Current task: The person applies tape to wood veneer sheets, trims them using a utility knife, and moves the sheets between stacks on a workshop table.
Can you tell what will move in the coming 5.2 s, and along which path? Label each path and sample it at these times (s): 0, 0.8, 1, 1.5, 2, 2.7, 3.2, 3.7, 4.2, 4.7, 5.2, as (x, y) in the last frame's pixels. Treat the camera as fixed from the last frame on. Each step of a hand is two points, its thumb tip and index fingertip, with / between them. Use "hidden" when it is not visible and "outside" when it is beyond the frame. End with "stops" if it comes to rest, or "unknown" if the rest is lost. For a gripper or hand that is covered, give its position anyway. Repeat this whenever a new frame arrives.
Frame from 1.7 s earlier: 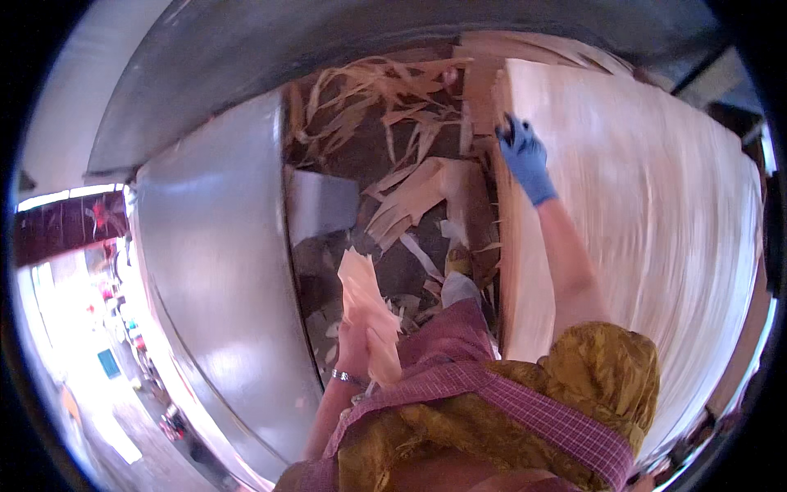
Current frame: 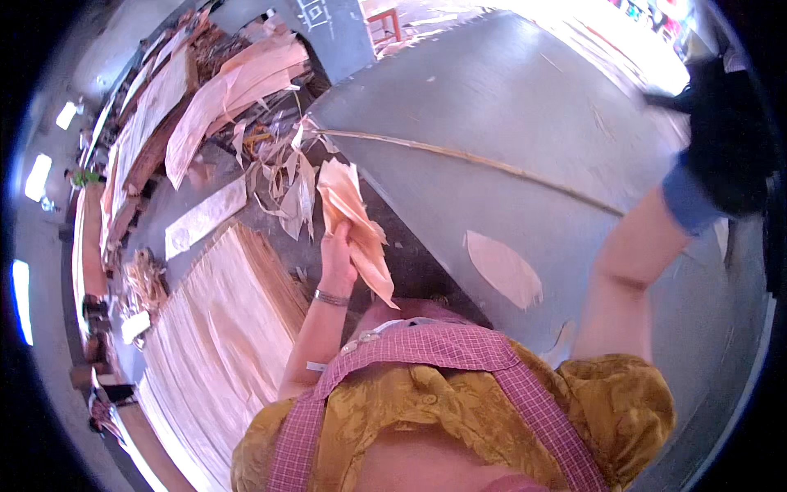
bunch of veneer scraps: (355, 228) (291, 115) (292, 94) (279, 74) (346, 30) (386, 18) (439, 2) outside hidden hidden hidden
long thin bamboo stick: (477, 160) (477, 160) (477, 160) (477, 160) (504, 190) (549, 59) (573, 26) (586, 36) (589, 23) (588, 40) (598, 46)
large cracked veneer sheet: hidden hidden hidden hidden hidden (606, 94) (606, 94) (606, 94) (606, 94) (579, 79) (586, 82)
small utility knife: hidden hidden hidden (345, 107) (399, 82) (463, 59) (500, 22) (541, 30) (548, 21) (534, 72) (560, 48)
left hand: (347, 222)/(356, 218) (286, 121)/(294, 117) (287, 102)/(296, 98) (273, 77)/(279, 72) (340, 32)/(348, 28) (384, 14)/(388, 13) outside outside (548, 12)/(548, 20) (549, 26)/(548, 29) (563, 31)/(558, 28)
right hand: (700, 80)/(708, 71) (377, 136)/(384, 133) (308, 102)/(320, 95) (339, 109)/(351, 106) (360, 208)/(359, 222) (485, 52)/(479, 55) (518, 20)/(513, 21) (550, 30)/(548, 32) (551, 20)/(552, 25) (538, 71)/(534, 75) (550, 55)/(553, 62)

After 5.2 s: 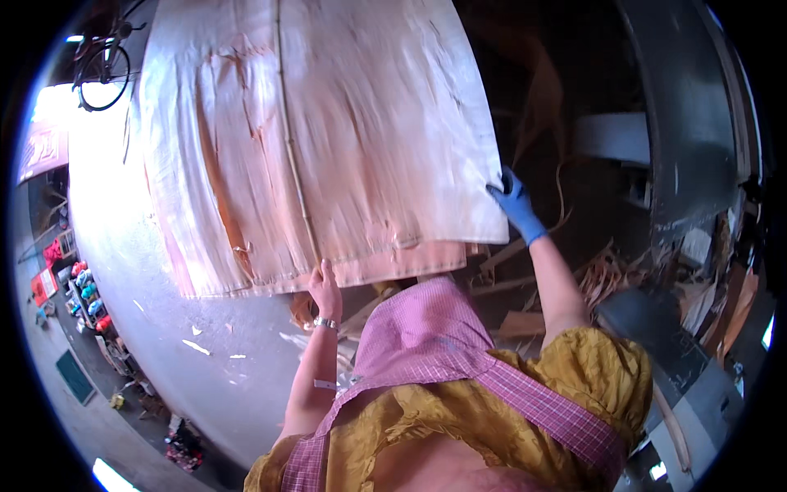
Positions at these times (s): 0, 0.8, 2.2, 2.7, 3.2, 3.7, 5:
long thin bamboo stick: (289, 135) hidden (307, 346) (396, 383) (632, 371) (728, 308) hidden
large cracked veneer sheet: (320, 135) (248, 104) (258, 126) (285, 93) (500, 42) (672, 61) (632, 48)
small utility knife: (413, 202) (190, 252) (344, 232) (435, 257) (679, 272) (752, 244) (722, 170)
left hand: (324, 261)/(331, 277) (357, 261)/(351, 262) (239, 272)/(245, 272) (337, 302)/(347, 292) (607, 345)/(605, 330) (751, 275)/(748, 262) (685, 200)/(680, 192)
right hand: (489, 186)/(502, 166) (183, 273)/(181, 235) (315, 238)/(337, 218) (397, 264)/(412, 241) (659, 274)/(656, 255) (748, 241)/(744, 229) (718, 165)/(715, 165)

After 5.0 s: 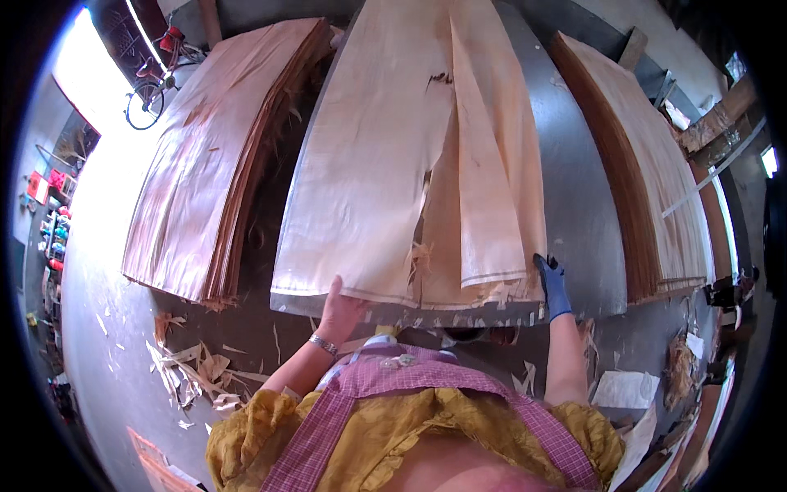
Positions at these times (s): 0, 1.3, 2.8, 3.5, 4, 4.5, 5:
long thin bamboo stick: hidden hidden (576, 317) (562, 198) (574, 170) stops
large cracked veneer sheet: (418, 154) (403, 152) (447, 152) (449, 173) (453, 200) (502, 145) (502, 145)
small utility knife: (552, 262) (547, 301) hidden hidden (599, 281) (576, 315) (484, 446)
left hand: (342, 276)/(362, 276) (330, 278)/(333, 284) (327, 274)/(332, 280) (344, 280)/(345, 288) (347, 283)/(352, 289) (399, 281)/(390, 285) (543, 309)/(543, 301)
right hand: (537, 256)/(538, 260) (545, 297)/(547, 295) (570, 340)/(575, 341) (568, 294)/(571, 299) (599, 278)/(605, 277) (573, 316)/(584, 309) (489, 442)/(482, 448)

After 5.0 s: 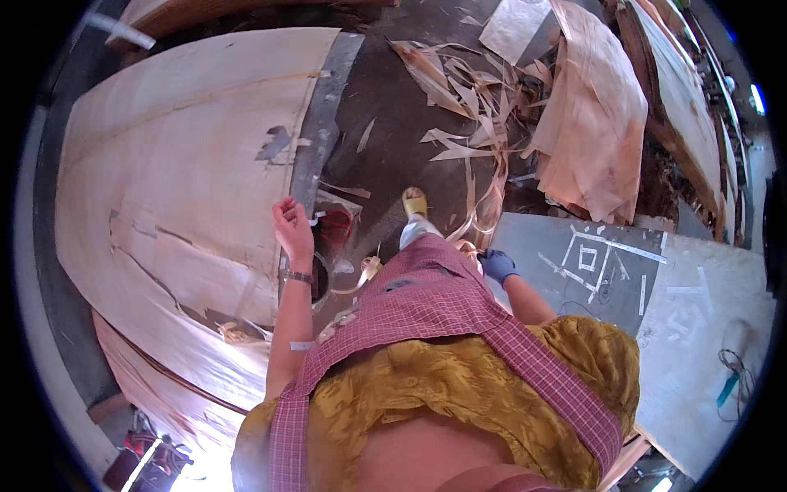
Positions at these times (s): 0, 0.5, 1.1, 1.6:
small utility knife: (482, 257) (515, 200) (525, 127) (492, 55)
left hand: (297, 204)/(289, 199) (313, 148)/(291, 139) (364, 41)/(351, 28) (389, 43)/(378, 40)
right hand: (478, 253)/(485, 256) (512, 198)/(517, 202) (522, 123)/(524, 129) (489, 53)/(491, 57)

